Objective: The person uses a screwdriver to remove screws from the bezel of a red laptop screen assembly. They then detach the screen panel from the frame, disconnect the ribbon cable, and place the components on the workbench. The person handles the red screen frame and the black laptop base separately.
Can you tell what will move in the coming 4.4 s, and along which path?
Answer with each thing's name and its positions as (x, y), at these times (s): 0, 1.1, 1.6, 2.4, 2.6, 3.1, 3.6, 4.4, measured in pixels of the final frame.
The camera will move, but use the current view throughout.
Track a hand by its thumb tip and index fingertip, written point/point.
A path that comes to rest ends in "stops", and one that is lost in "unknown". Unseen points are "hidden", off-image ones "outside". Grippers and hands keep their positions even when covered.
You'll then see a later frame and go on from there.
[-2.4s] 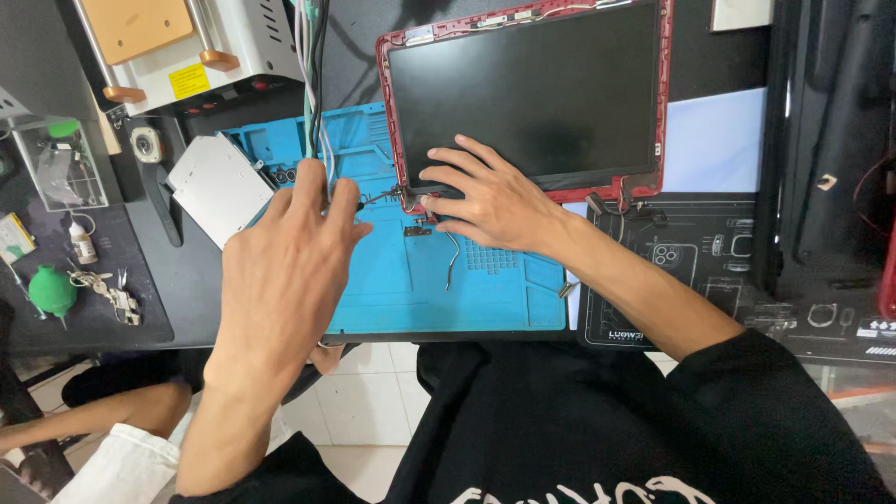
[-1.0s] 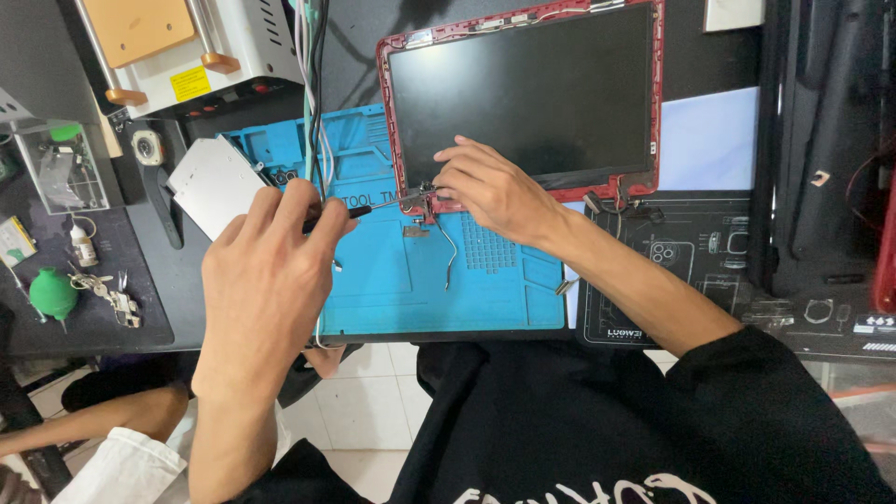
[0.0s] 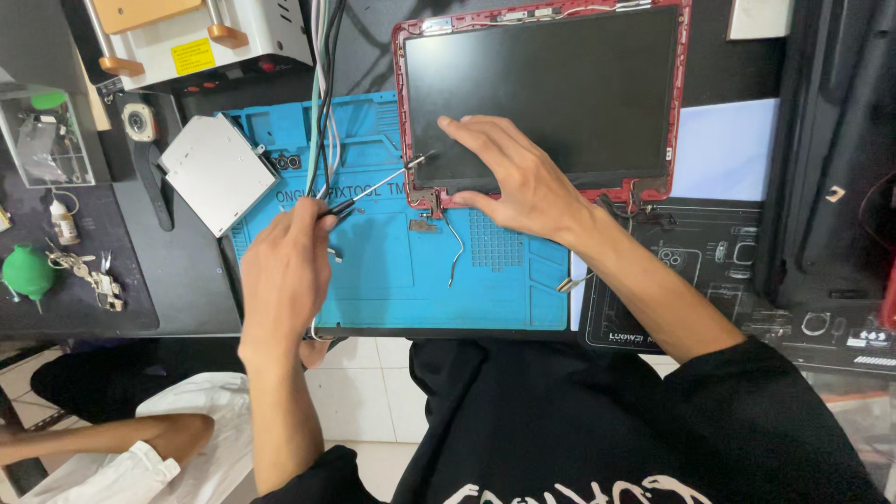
black-handled screwdriver: (361, 196) (364, 193) (387, 175) (435, 153) (433, 152) (426, 157) (416, 164) (368, 124)
metal laptop hinge: (423, 220) (423, 220) (439, 203) outside outside outside outside outside
left hand: (328, 217)/(319, 218) (404, 229)/(393, 237) (423, 217)/(413, 235) (461, 192)/(454, 208) (460, 192)/(450, 210) (452, 200)/(453, 201) (443, 197)/(443, 199) (374, 166)/(381, 145)
right hand: (455, 207)/(445, 121) (448, 234)/(432, 195) (454, 200)/(454, 188) outside outside outside outside (667, 168)/(699, 109)

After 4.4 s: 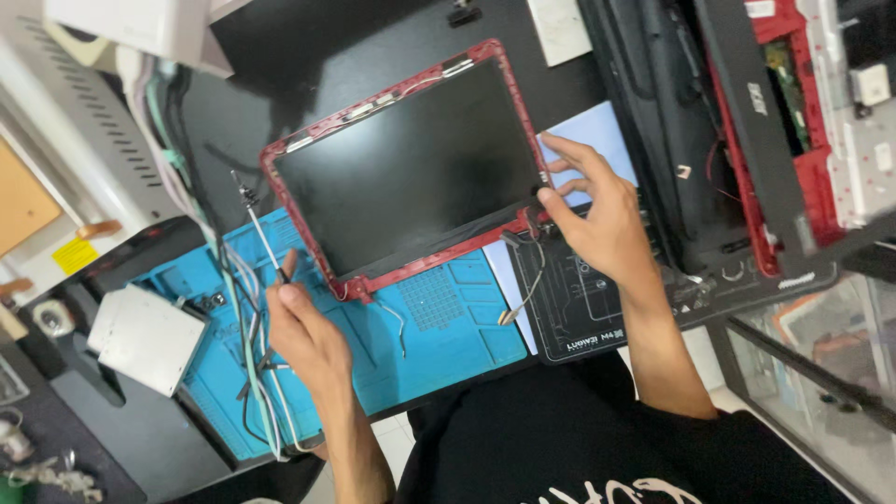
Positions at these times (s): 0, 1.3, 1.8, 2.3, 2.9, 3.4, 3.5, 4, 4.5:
black-handled screwdriver: (269, 249) (457, 235) (499, 212) hidden hidden hidden hidden hidden hidden
red laptop screen assembly: (406, 171) (394, 156) stops
left hand: (286, 285)/(291, 259) (439, 255)/(436, 229) (455, 262)/(472, 224) (509, 260)/(501, 256) (523, 228)/(541, 186) (522, 229)/(509, 226) (526, 228)/(510, 221) (531, 235)/(519, 221) (538, 226)/(524, 217)
right hand: (542, 192)/(544, 136) (510, 233)/(531, 188) (508, 231)/(531, 191) (519, 227)/(531, 205) (521, 228)/(530, 196) (516, 230)/(527, 195) (516, 231)/(527, 192) (520, 229)/(531, 196) (516, 239)/(528, 194)

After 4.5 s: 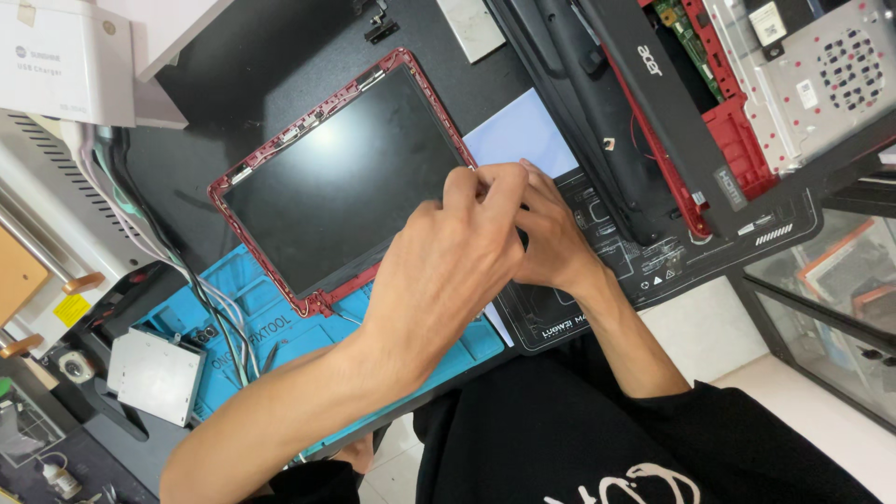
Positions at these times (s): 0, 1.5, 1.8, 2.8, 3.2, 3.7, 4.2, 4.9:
left hand: (472, 233)/(455, 226) (456, 245)/(442, 234) (453, 243)/(441, 241) (469, 242)/(465, 231) (446, 234)/(445, 223) (458, 239)/(449, 233) (396, 230)/(366, 236) (398, 238)/(383, 236)
right hand: (476, 242)/(477, 197) (487, 229)/(485, 213) (486, 235)/(479, 201) (482, 235)/(485, 208) (491, 230)/(488, 219) (493, 231)/(488, 215) (508, 231)/(498, 199) (500, 218)/(496, 191)

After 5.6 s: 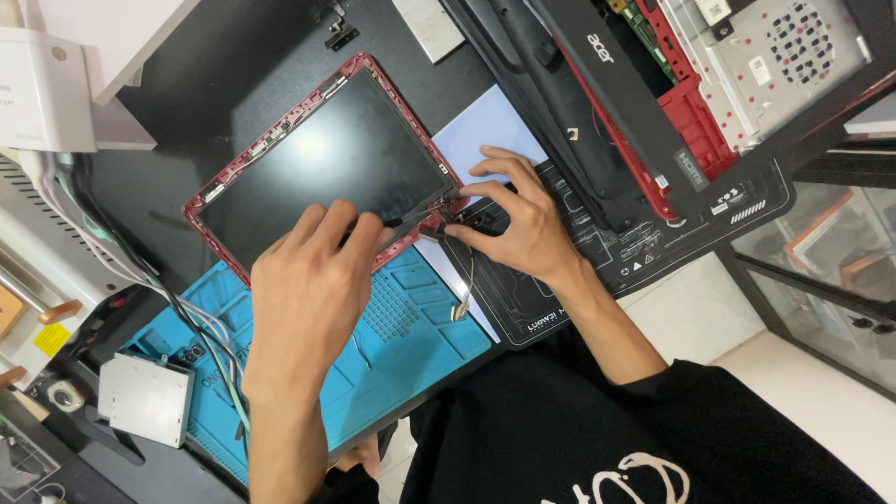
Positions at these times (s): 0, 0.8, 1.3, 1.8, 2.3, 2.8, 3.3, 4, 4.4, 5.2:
black-handled screwdriver: (403, 220) hidden hidden hidden hidden hidden hidden hidden hidden (383, 254)
left hand: (384, 236)/(362, 243) (452, 217)/(442, 214) (467, 211)/(456, 200) (434, 205)/(429, 196) (418, 220)/(432, 196) (443, 227)/(443, 208) (443, 215)/(437, 205) (430, 227)/(422, 210) (391, 236)/(388, 225) (357, 266)/(348, 258)
right hand: (453, 231)/(463, 196) (462, 231)/(465, 205) (456, 226)/(458, 197) (464, 230)/(463, 200) (457, 224)/(458, 194) (462, 215)/(464, 188) (462, 217)/(464, 194) (465, 224)/(466, 198) (486, 213)/(472, 193) (482, 214)/(475, 205)

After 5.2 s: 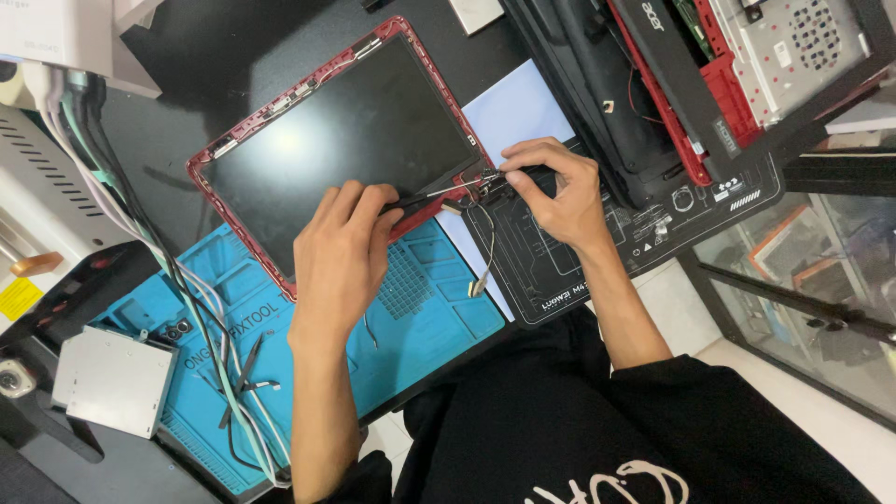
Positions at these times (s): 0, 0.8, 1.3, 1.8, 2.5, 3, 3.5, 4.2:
black-handled screwdriver: (426, 197) (425, 151) hidden hidden hidden hidden hidden hidden
left hand: (398, 210)/(390, 199) (412, 167)/(390, 167) (447, 148)/(451, 136) (469, 119)/(473, 95) (460, 88)/(465, 89) (471, 92)/(473, 107) (473, 113)/(467, 115) (443, 122)/(436, 111)
right hand: (511, 175)/(507, 165) (487, 188)/(488, 155) (482, 180)/(485, 151) (487, 188)/(485, 155) (484, 189)/(489, 149) (488, 179)/(496, 144) (494, 188)/(496, 152) (493, 172)/(497, 145)

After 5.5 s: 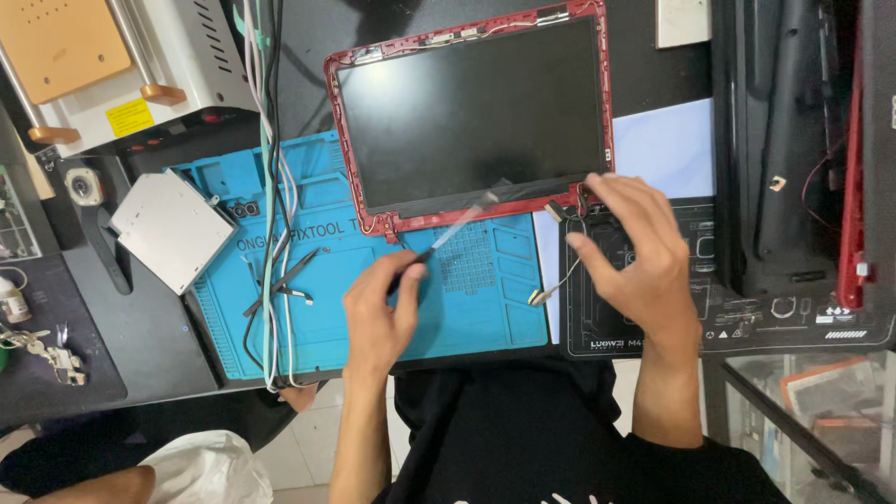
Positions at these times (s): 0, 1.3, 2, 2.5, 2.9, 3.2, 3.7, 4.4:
black-handled screwdriver: (438, 244) (347, 235) stops
red laptop screen assembly: (472, 118) (472, 118) (472, 118) (472, 118) (472, 118) (505, 76) (493, 76) (490, 107)
metal laptop hinge: (596, 211) (615, 195) (545, 236) (567, 210) (540, 51) outside outside hidden
left hand: (418, 266)/(412, 257) (389, 257)/(375, 247) (540, 232)/(533, 229) (575, 187)/(565, 187) (538, 21)/(532, 22) outside outside (380, 224)/(371, 198)
right hand: (575, 235)/(596, 183) (623, 221)/(625, 215) (586, 252)/(571, 241) (568, 215)/(562, 206) (608, 85)/(610, 111) (627, 44)/(646, 3) (611, 52)/(632, 18) (552, 138)/(557, 82)

